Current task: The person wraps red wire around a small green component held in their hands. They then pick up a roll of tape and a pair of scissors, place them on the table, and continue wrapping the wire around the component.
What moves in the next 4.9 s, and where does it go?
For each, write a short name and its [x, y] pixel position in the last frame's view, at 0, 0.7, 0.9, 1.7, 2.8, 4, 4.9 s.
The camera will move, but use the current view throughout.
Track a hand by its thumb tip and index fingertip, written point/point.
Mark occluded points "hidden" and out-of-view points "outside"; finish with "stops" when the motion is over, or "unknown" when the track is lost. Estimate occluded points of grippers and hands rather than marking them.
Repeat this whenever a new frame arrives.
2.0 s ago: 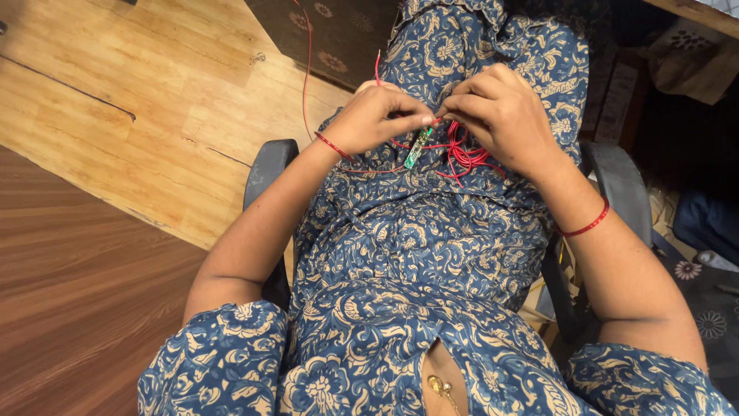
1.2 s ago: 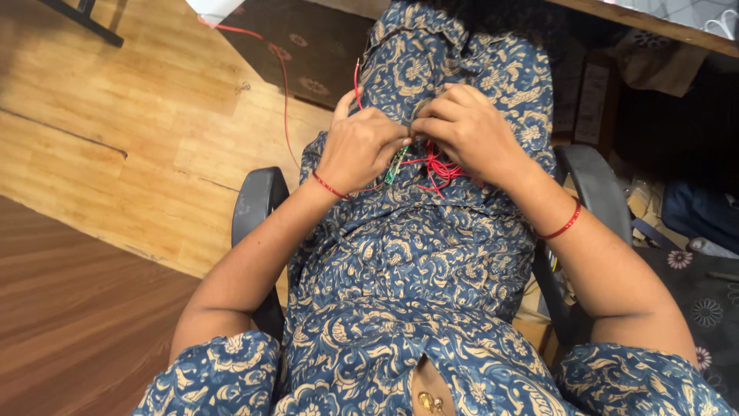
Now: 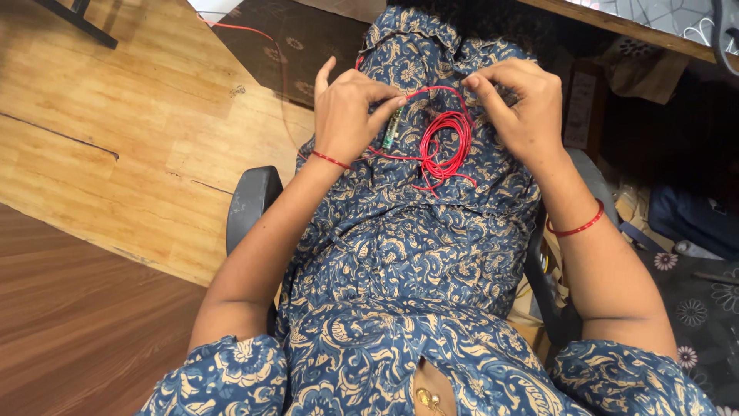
small green circuit board: [391, 127] [389, 126] [389, 126] [384, 103] [370, 124] [358, 142] [358, 142]
red wire: [439, 88] [429, 86] [429, 86] [404, 86] [400, 90] [412, 90] [412, 90]
roll of black and yellow tape: hidden hidden hidden hidden hidden outside [383, 142]
left hand: [404, 100]/[399, 98] [360, 63]/[365, 47] [367, 70]/[357, 46] [387, 114]/[387, 62] [382, 96]/[381, 87] [343, 104]/[335, 68] [381, 127]/[399, 107]
right hand: [475, 77]/[476, 81] [469, 74]/[470, 70] [454, 75]/[456, 64] [420, 80]/[416, 74] [411, 81]/[408, 73] [434, 26]/[443, 16] [408, 127]/[403, 115]

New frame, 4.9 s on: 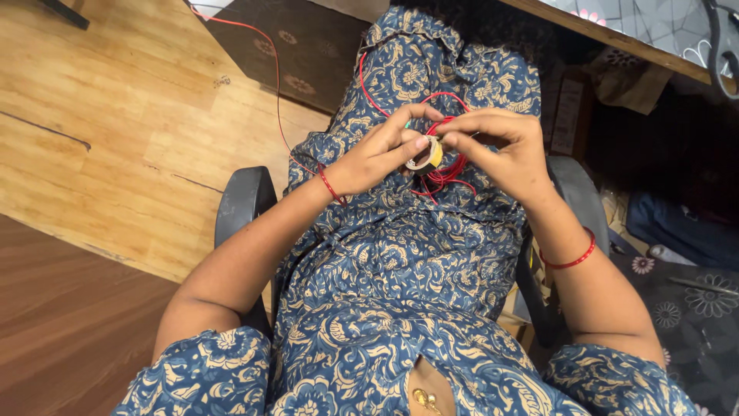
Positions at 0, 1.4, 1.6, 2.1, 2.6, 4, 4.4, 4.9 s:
roll of black and yellow tape: [424, 153] [430, 131] [433, 131] [430, 138] [433, 139] [426, 142] [422, 153] [423, 157]
left hand: [425, 138]/[440, 117] [421, 151]/[428, 125] [423, 143]/[428, 138] [424, 150]/[423, 146] [424, 152]/[417, 151] [415, 153]/[405, 152] [414, 161]/[399, 164] [417, 168]/[403, 168]
right hand: [451, 139]/[447, 126] [454, 139]/[457, 118] [452, 141]/[453, 126] [447, 141]/[453, 133] [456, 133]/[455, 130] [460, 128]/[455, 128] [458, 125]/[448, 131] [447, 153]/[450, 107]

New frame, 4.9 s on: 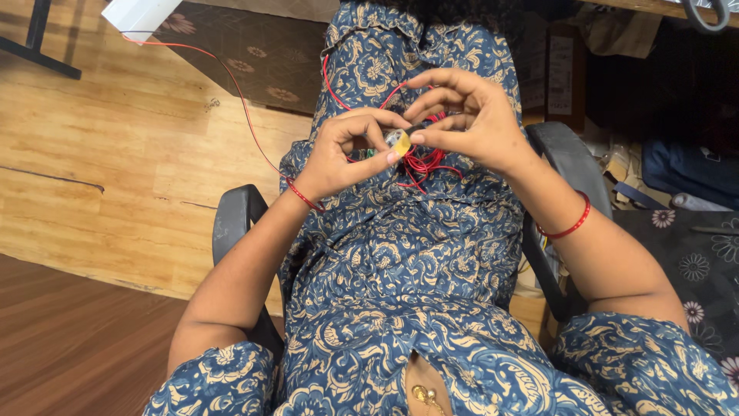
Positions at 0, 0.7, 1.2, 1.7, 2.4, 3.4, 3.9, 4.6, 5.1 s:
roll of black and yellow tape: [397, 143] [394, 154] [377, 160] [375, 140] [364, 101] [373, 144] [380, 159] stops
black-handled scissors: [706, 12] [706, 12] [706, 12] outside [696, 5] [441, 152] [444, 167] stops
left hand: [392, 156]/[379, 158] [394, 160]/[393, 139] [387, 170]/[399, 141] [378, 165]/[380, 123] [348, 151]/[338, 98] [364, 175]/[367, 128] [373, 190]/[381, 140] stops
right hand: [420, 135]/[415, 86] [420, 136]/[411, 103] [483, 59]/[489, 56] [703, 33]/outside [656, 70]/[681, 38] [470, 193]/[499, 155] [468, 202]/[479, 165] [467, 200]/[478, 167] [469, 197]/[493, 166]

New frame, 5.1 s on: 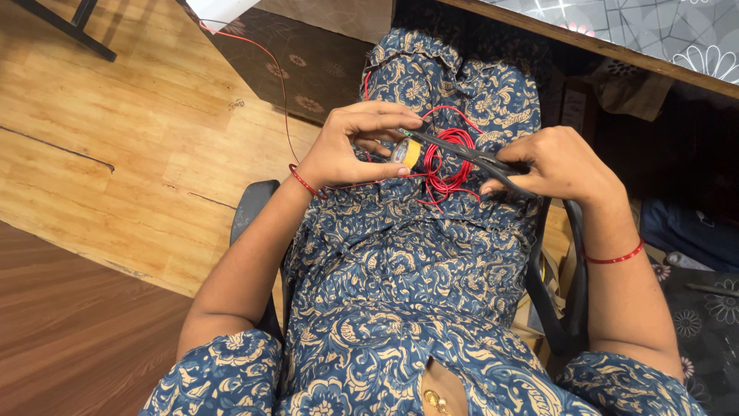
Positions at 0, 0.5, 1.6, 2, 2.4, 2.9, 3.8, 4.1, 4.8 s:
small green circuit board: [402, 162] [402, 162] [402, 162] [402, 162] [402, 162] [402, 162] [427, 185] [420, 187] [413, 177]
red wire: [448, 107] [448, 107] [448, 107] [448, 107] [448, 107] [448, 107] [457, 129] [445, 133] [446, 90]
roll of black and yellow tape: [406, 154] [409, 163] [421, 180] [420, 187] [421, 201] [458, 135] outside stops
black-handled scissors: [472, 157] [475, 160] outside [731, 58] stops
left hand: [403, 172]/[416, 124] [405, 180]/[419, 123] [410, 201]/[430, 136] [407, 212]/[431, 145] [416, 226]/[441, 160] unknown
right hand: [486, 196]/[509, 173] [495, 205]/[509, 161] [714, 36]/[728, 19] [531, 86]/[534, 91] [464, 161]/[464, 154] [500, 148]/[497, 139] [467, 158]/[462, 144] [462, 147]/[453, 133] [442, 129]/[435, 132]

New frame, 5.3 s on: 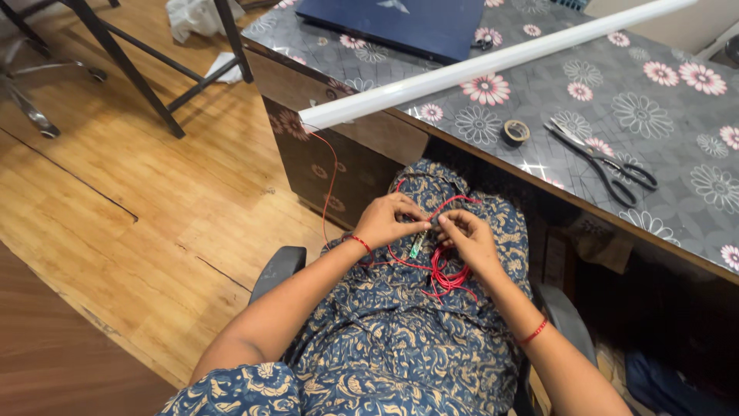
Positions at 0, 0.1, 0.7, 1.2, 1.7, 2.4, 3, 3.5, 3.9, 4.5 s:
red wire: [453, 199] [452, 201] [455, 198] [449, 192] [449, 193] [449, 192] [449, 201] [447, 202] [449, 202] [431, 214]
right hand: [442, 218]/[437, 219] [443, 218]/[438, 218] [445, 212]/[440, 211] [444, 213]/[439, 210] [441, 215]/[436, 211] [436, 218]/[434, 214] [433, 225]/[432, 224] [434, 228]/[433, 223] [439, 226]/[435, 218] [434, 225]/[440, 203]

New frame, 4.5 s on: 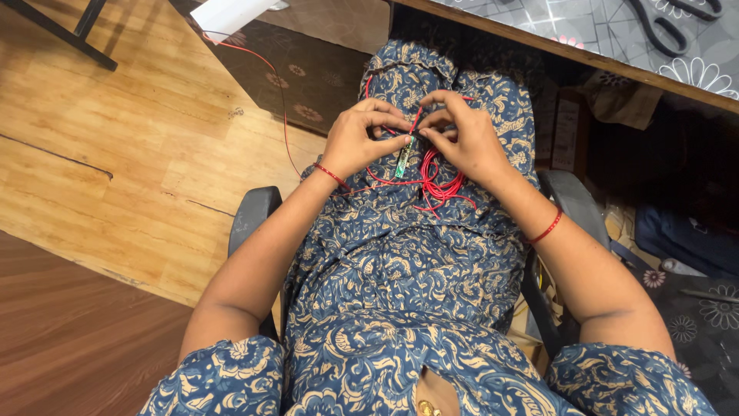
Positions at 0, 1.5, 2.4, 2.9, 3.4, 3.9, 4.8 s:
red wire: [419, 114] [437, 107] [439, 107] [439, 105] [443, 104] [446, 110] [444, 111]
right hand: [423, 131]/[427, 102] [431, 126]/[428, 83] [424, 139]/[434, 71] [421, 137]/[434, 73] [423, 132]/[441, 82] [424, 134]/[441, 90] [431, 134]/[442, 84]

